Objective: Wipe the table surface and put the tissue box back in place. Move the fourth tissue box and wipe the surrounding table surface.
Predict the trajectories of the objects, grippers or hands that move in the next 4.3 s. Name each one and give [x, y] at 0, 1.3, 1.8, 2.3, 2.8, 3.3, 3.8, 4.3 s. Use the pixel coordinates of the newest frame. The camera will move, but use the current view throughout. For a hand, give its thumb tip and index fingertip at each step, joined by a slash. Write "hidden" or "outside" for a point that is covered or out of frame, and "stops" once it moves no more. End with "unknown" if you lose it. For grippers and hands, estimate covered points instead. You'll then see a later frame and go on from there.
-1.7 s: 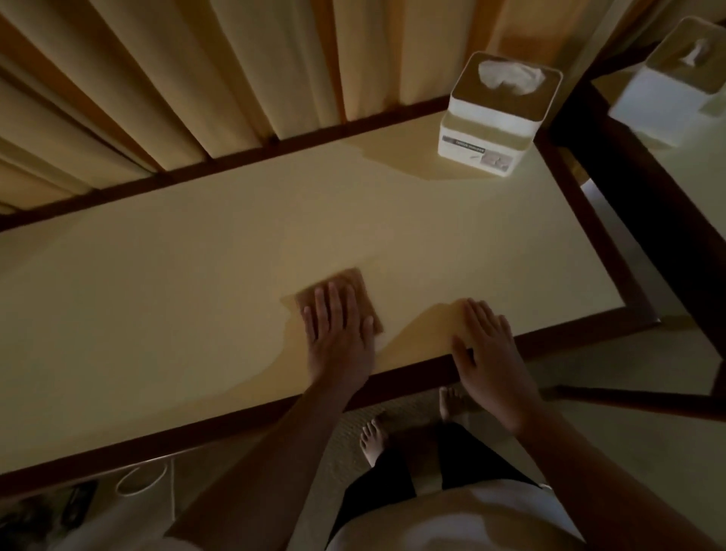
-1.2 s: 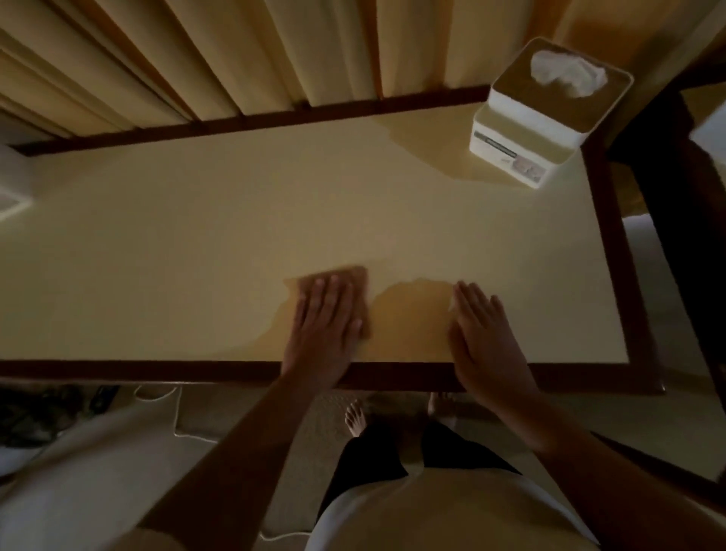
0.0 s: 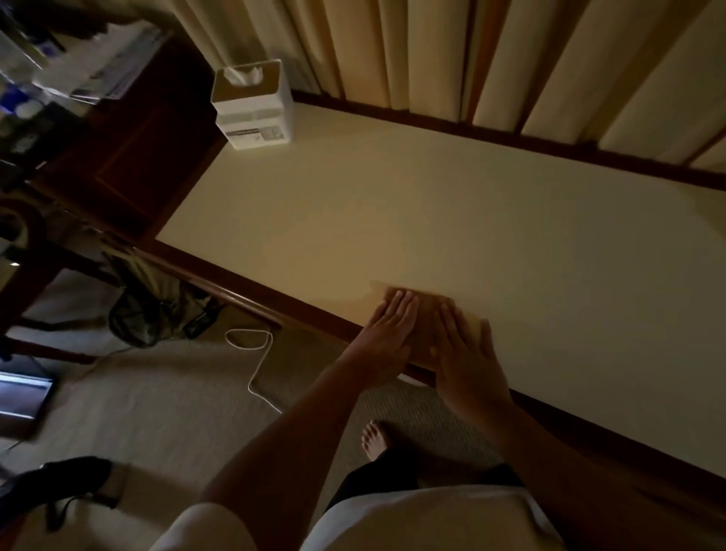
brown cleaning cloth: [417, 327] [431, 218] [364, 247] [325, 259] [309, 257] stops
white tissue box with wooden lid: [253, 105] [253, 105] [253, 105] [253, 105] [253, 105] [257, 104] [265, 155] [248, 190]
left hand: [407, 340]/[414, 295] [419, 241]/[426, 208] [363, 260]/[366, 229] [319, 271]/[324, 238] [230, 153]/[227, 141] [221, 106]/[228, 109] [227, 155]/[234, 161] [215, 202]/[212, 189]
right hand: [436, 355]/[439, 314] [487, 254]/[501, 228] [393, 246]/[399, 222] [338, 275]/[352, 247] [250, 176]/[274, 157] [263, 110]/[289, 109] [266, 178]/[284, 182] [267, 238]/[282, 237]

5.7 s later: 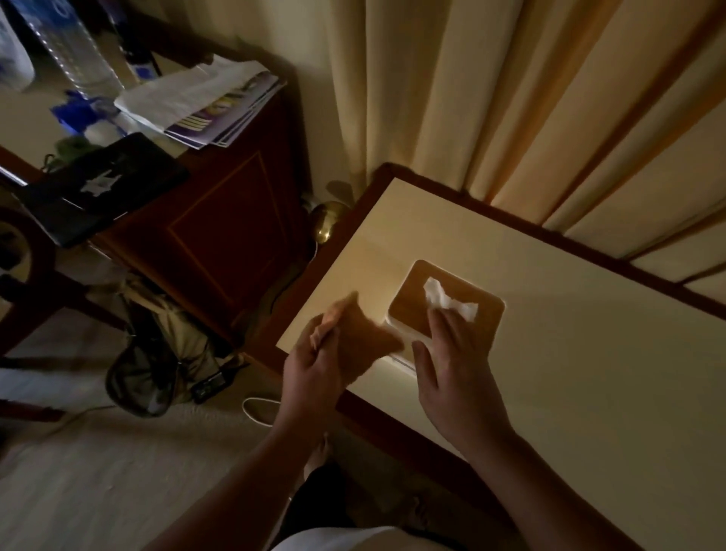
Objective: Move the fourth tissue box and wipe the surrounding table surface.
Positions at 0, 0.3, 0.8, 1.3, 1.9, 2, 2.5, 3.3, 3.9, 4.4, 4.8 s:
brown cleaning cloth: [355, 337] [382, 302] [386, 290] [369, 313] [397, 282] [402, 271] [403, 273] [345, 340] [384, 330] [402, 297] [404, 290]
white tissue box with wooden lid: [445, 318] [446, 319] [449, 319] [447, 319] [448, 319] [448, 318] [449, 318] [437, 335] [453, 340] stops
left hand: [336, 324]/[348, 308] [381, 305]/[396, 291] [379, 287]/[408, 299] [367, 316]/[391, 346] [388, 274]/[408, 302] [394, 263]/[419, 283] [393, 280]/[417, 288] [313, 299]/[349, 314] [377, 338]/[398, 327] [405, 285]/[427, 280] [403, 271]/[430, 274]
right hand: [418, 345]/[432, 309] [401, 346]/[423, 313] [407, 346]/[421, 308] [406, 350]/[420, 311] [405, 351]/[420, 310] [406, 349]/[420, 307] [408, 351]/[420, 307] [380, 343]/[415, 338] [425, 356]/[477, 335] [413, 361]/[474, 331] [415, 362]/[472, 331]

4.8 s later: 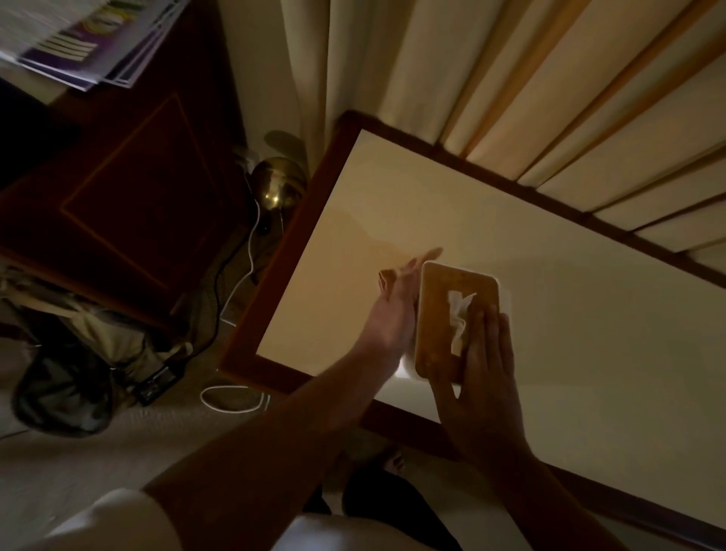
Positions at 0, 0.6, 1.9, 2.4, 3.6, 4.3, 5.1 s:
brown cleaning cloth: [404, 273] [395, 342] [340, 335] [382, 318] [362, 335] [401, 323] [405, 336]
white tissue box with wooden lid: [457, 323] [456, 326] [441, 344] [445, 339] [453, 333] [479, 337] [477, 326]
left hand: [410, 255]/[432, 253] [404, 331]/[427, 330] [315, 290]/[348, 311] [375, 321]/[399, 321] [341, 312]/[370, 337] [415, 328]/[422, 324] [395, 287]/[409, 327]
right hand: [431, 357]/[482, 311] [431, 356]/[482, 313] [462, 376]/[465, 303] [409, 383]/[437, 301] [439, 389]/[427, 325] [434, 368]/[466, 334] [448, 369]/[468, 315]

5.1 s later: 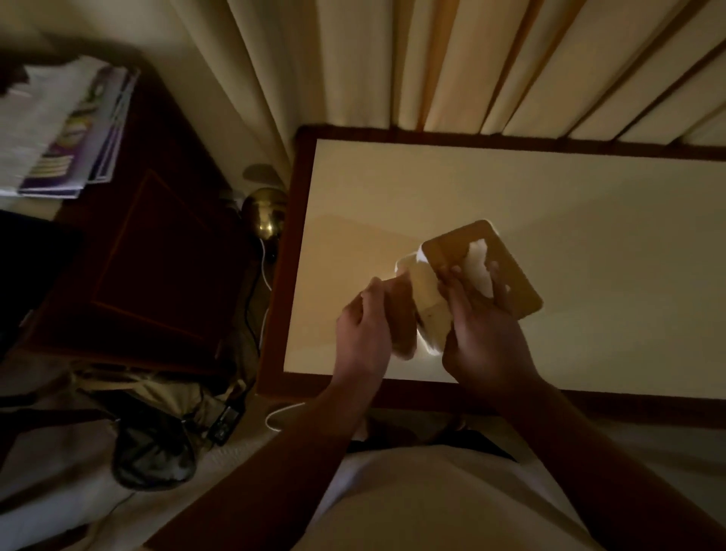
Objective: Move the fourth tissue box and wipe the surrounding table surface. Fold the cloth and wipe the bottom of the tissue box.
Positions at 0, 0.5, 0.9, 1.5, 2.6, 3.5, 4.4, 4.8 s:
brown cleaning cloth: [398, 315] [407, 349] [430, 354] [508, 383] [578, 386] [560, 382] [539, 385] [548, 379]
white tissue box with wooden lid: [467, 284] [453, 273] stops
left hand: [374, 275]/[401, 306] [409, 344]/[417, 334] [432, 345]/[436, 341] [492, 370]/[499, 365] [545, 389]/[539, 394] [536, 370]/[526, 366] [527, 378]/[521, 364] [549, 366]/[541, 380]
right hand: [453, 332]/[453, 278] [485, 322]/[441, 282] [441, 357]/[438, 314] [537, 375]/[526, 360] [621, 403]/[612, 391] [589, 369]/[602, 365] [536, 430]/[552, 394] [555, 378]/[555, 362]

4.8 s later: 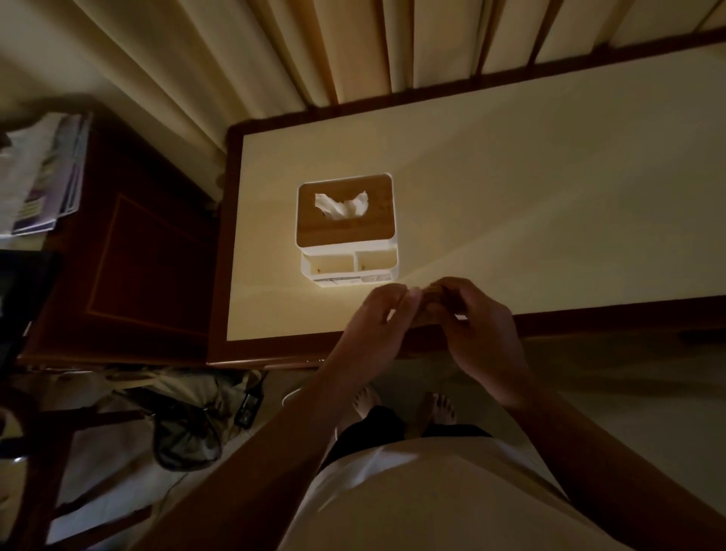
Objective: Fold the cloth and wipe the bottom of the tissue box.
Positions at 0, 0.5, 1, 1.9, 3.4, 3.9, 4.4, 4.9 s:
brown cleaning cloth: [425, 306] [363, 195] [387, 192] [312, 272] [337, 260] [340, 264] stops
left hand: [419, 292]/[423, 308] [373, 197]/[362, 191] [397, 185]/[384, 201] [308, 286]/[314, 266] [338, 270]/[344, 263] [343, 283]/[347, 266] [352, 298]/[350, 277] [347, 281]/[353, 272]
right hand: [433, 304]/[430, 289] [372, 233]/[407, 197] [372, 249]/[391, 227] [364, 255]/[381, 219] [327, 221]/[310, 211] stops

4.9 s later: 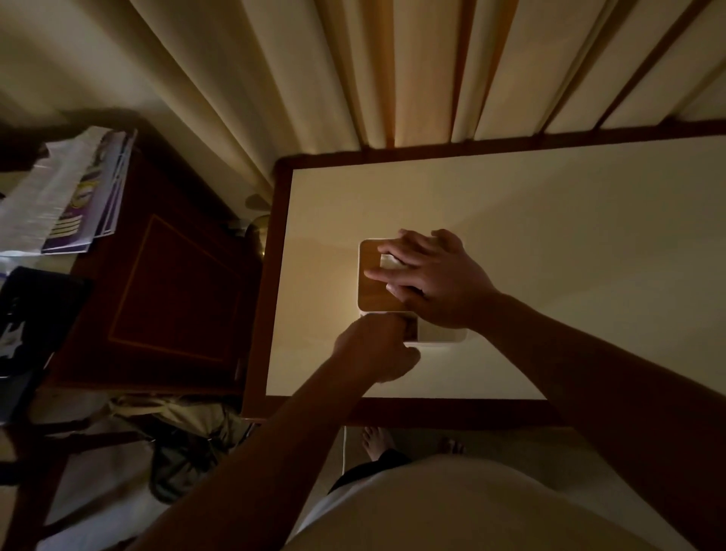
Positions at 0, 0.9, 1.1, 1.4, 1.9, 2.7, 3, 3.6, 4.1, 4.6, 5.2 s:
brown cleaning cloth: [405, 328] [405, 330] [407, 328] [407, 330] [410, 331] [404, 329] [405, 329] [405, 330] [406, 328] [404, 324] [372, 360]
left hand: [412, 349]/[414, 336] [403, 360]/[402, 345] [409, 354]/[404, 342] [412, 363]/[400, 352] [419, 352]/[414, 347] [395, 324]/[397, 341] [401, 320]/[394, 335] [398, 321]/[400, 347] [405, 325]/[402, 342] [403, 323]/[398, 342] [372, 371]/[370, 361]

